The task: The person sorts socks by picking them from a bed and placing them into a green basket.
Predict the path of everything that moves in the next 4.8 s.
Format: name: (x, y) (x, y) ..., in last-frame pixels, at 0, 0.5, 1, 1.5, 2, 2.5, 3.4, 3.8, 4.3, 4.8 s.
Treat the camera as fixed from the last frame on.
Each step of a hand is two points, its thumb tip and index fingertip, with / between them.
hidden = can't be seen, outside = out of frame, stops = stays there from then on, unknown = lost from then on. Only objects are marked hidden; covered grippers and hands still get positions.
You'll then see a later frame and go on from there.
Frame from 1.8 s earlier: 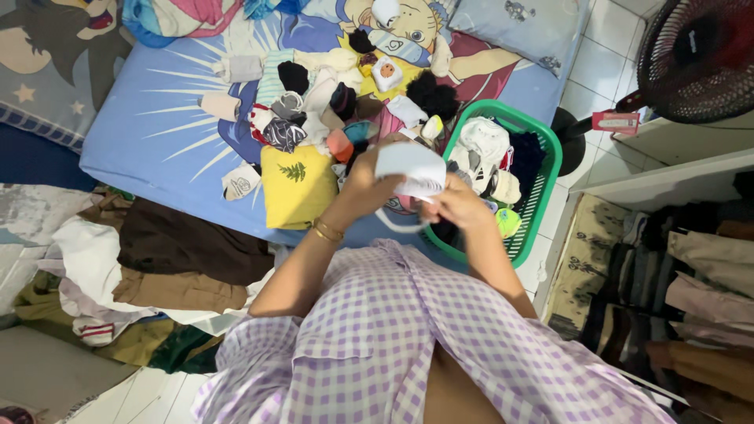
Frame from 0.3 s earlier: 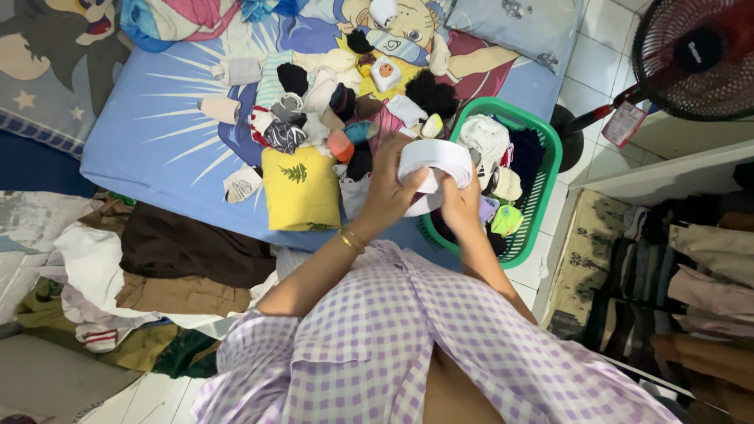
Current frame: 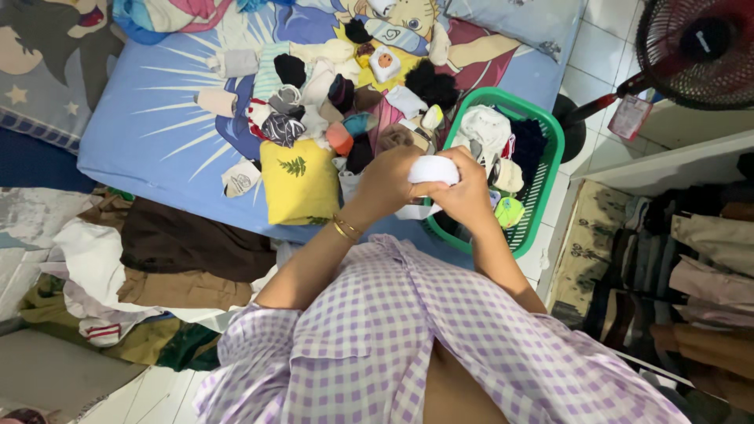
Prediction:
rolled white fabric belt: (434, 172) (426, 171) (424, 175) (427, 157) (442, 153) (450, 153) (454, 163) (445, 149) (452, 152) (449, 156)
left hand: (444, 193)/(427, 161) (437, 184)/(420, 139) (426, 192)/(412, 152) (425, 173)/(408, 132) (438, 162)/(416, 126) (431, 162)/(418, 136) (446, 171)/(429, 145) (423, 152)/(415, 146) (436, 161)/(419, 140) (426, 166)/(416, 153)
right hand: (414, 189)/(435, 169) (427, 185)/(427, 163) (427, 183)/(432, 163) (429, 174)/(443, 142) (445, 169)/(451, 141) (443, 173)/(451, 142) (450, 175)/(452, 156) (437, 170)/(441, 151) (450, 165)/(458, 145) (439, 171)/(458, 154)

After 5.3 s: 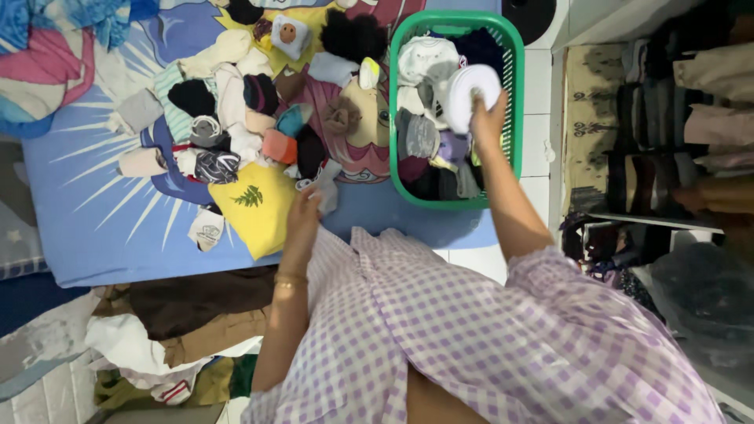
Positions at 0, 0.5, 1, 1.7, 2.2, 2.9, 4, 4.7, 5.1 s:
rolled white fabric belt: (474, 97) (487, 54) (482, 54) (479, 55) (463, 76) stops
pale grey-white sock bundle: (324, 190) (324, 190) (324, 190) (324, 190) (315, 201) (309, 168) (325, 151) (342, 182) (349, 194)
left hand: (318, 198)/(317, 189) (292, 204)/(292, 200) (301, 207)/(295, 194) (297, 212)/(287, 197) (279, 226)/(277, 211) (311, 198)/(282, 159) (291, 173)/(301, 162) (287, 173)/(311, 191) (305, 176)/(328, 181)
right hand: (478, 97)/(491, 84) (491, 56)/(519, 43) (477, 68)/(511, 48) (454, 73)/(481, 47) (319, 194)/(312, 182) (316, 197)/(315, 182) (350, 144)/(332, 148) (343, 159)/(325, 167) (353, 165)/(342, 168)

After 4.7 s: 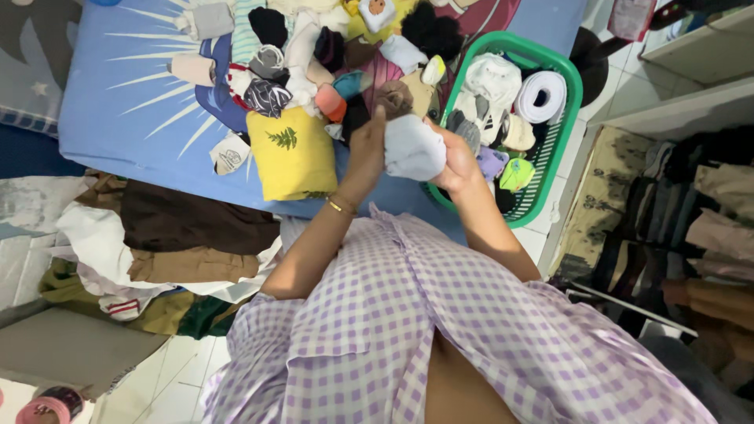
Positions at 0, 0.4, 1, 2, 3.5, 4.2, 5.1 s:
pale grey-white sock bundle: (413, 148) (409, 164) (465, 176) (460, 195) hidden (474, 195) (474, 195)
white sock bundle with red stripes: hidden hidden (396, 139) (364, 151) (437, 149) (443, 147) (440, 180)
left hand: (380, 114)/(391, 140) (393, 124)/(411, 137) (405, 151)/(411, 160) (366, 146)/(355, 151) (423, 168)/(418, 145) (432, 189)/(433, 178) (426, 199)/(429, 176)
right hand: (431, 122)/(411, 124) (429, 136)/(415, 138) (467, 170)/(493, 162) (448, 177)/(459, 168) (468, 162)/(443, 135) (444, 153)/(462, 153) (430, 188)/(446, 166)

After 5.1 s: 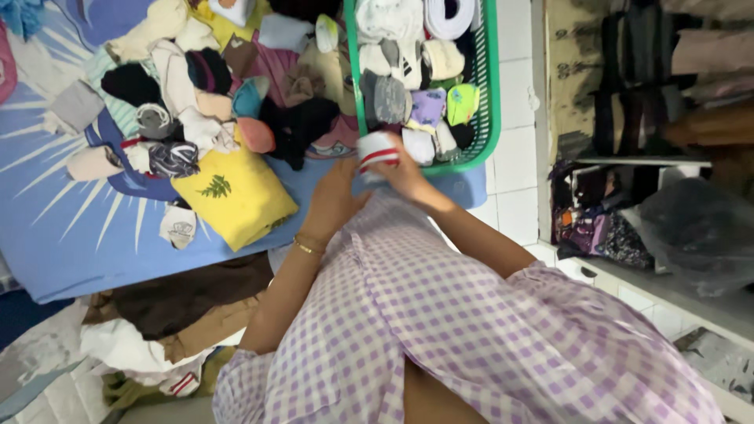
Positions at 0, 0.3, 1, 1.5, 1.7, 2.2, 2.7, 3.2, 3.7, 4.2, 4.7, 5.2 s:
white sock bundle with red stripes: (377, 155) (452, 63) (425, 69) (420, 73) stops
orange sock bundle: (256, 134) (256, 134) (256, 134) (253, 133) (237, 132) (382, 145) (434, 101) (424, 99) (385, 130) stops
black sock: (284, 139) (284, 139) (284, 139) (284, 139) (284, 139) (284, 139) (284, 139) (284, 139) (260, 148) (216, 185) (187, 191) (180, 170)
long black sock: (312, 118) (312, 118) (312, 118) (312, 118) (312, 118) (312, 118) (312, 118) (312, 118) (312, 118) (288, 132) (291, 138) (259, 112)
left hand: (365, 191)/(357, 166) (370, 184)/(354, 160) (343, 186)/(328, 177) (274, 134)/(241, 122) (250, 134)/(223, 136) (374, 168)/(377, 155) (415, 167)/(418, 145) (314, 178)/(313, 173) (298, 153)/(287, 150) (244, 208)/(241, 198) (165, 199)/(212, 191) (201, 199)/(200, 170)
right hand: (371, 168)/(378, 136) (449, 74)/(476, 49) (424, 78)/(423, 37) (392, 142)/(394, 118) (362, 160)/(356, 145) (384, 155)/(385, 131) (437, 111)/(460, 87) (430, 111)/(439, 83) (396, 139)/(399, 126) (299, 139)/(297, 121) (296, 131)/(279, 121) (281, 121)/(263, 99)

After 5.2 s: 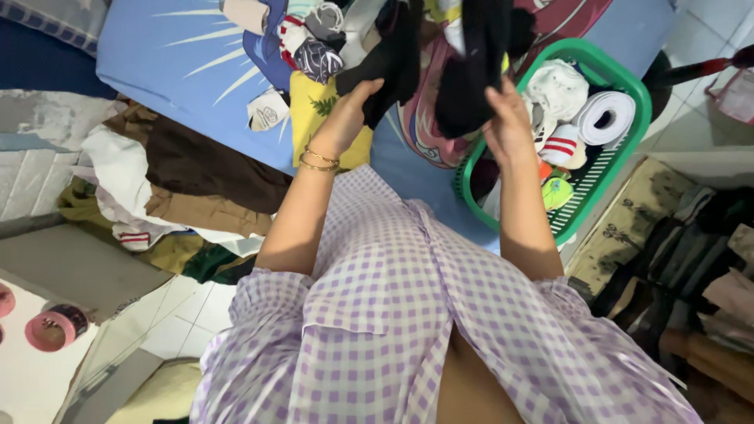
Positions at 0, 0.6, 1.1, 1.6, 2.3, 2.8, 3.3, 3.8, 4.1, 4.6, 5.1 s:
black sock: (386, 71) (384, 79) (376, 86) (318, 87) (311, 123) (315, 94) (313, 48) (334, 53) (364, 58) (465, 20) (509, 118)
long black sock: (469, 77) (503, 82) (490, 96) (455, 116) (517, 130) (410, 150) (425, 170) stops
black sock: hidden hidden hidden hidden hidden hidden hidden outside (446, 6) (476, 74) (518, 117)
left hand: (361, 105)/(380, 84) (364, 76)/(384, 73) (354, 73)/(380, 73) (293, 81)/(317, 72) (290, 114)/(303, 105) (295, 85)/(311, 78) (304, 66)/(314, 61) (327, 100)/(336, 101) (363, 98)/(369, 101) (464, 81)/(459, 59) (484, 103)/(494, 64)
right hand: (491, 94)/(486, 70) (555, 77)/(527, 56) (545, 75)/(534, 62) (518, 92)/(503, 80) (582, 123)/(572, 105) (393, 183)/(397, 154) (453, 66)/(452, 66) (433, 33)/(445, 11) (446, 8)/(450, 4) (484, 84)/(498, 63) (503, 161)/(526, 153)

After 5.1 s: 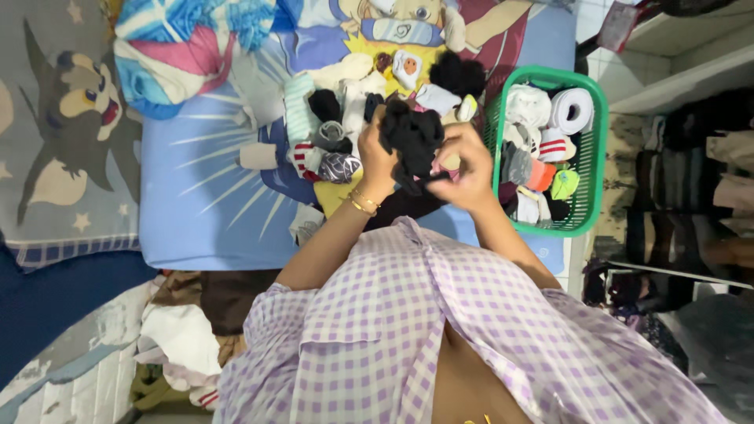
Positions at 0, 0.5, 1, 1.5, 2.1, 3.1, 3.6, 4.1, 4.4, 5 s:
black sock: (403, 141) (369, 109) (376, 120) (376, 147) (385, 166) (385, 180) (356, 139) (339, 150) stops
black sock: (424, 135) (575, 71) (557, 112) (465, 153) (411, 161) (426, 147) (513, 137) (416, 161) (411, 163) (399, 194)
left hand: (399, 134)/(388, 102) (356, 125)/(346, 104) (355, 131)/(364, 119) (355, 164)/(366, 157) (375, 161)/(386, 155) (386, 150)/(397, 135) (372, 136)/(340, 107) (400, 169)/(396, 161) (385, 182)/(384, 174) (393, 197)/(400, 189)
right hand: (424, 177)/(439, 163) (594, 98)/(584, 87) (596, 106)/(568, 79) (489, 132)/(479, 118) (408, 154)/(405, 127) (459, 127)/(453, 118) (477, 139)/(484, 129) (436, 156)/(444, 147) (441, 156)/(449, 137) (418, 183)/(410, 182)

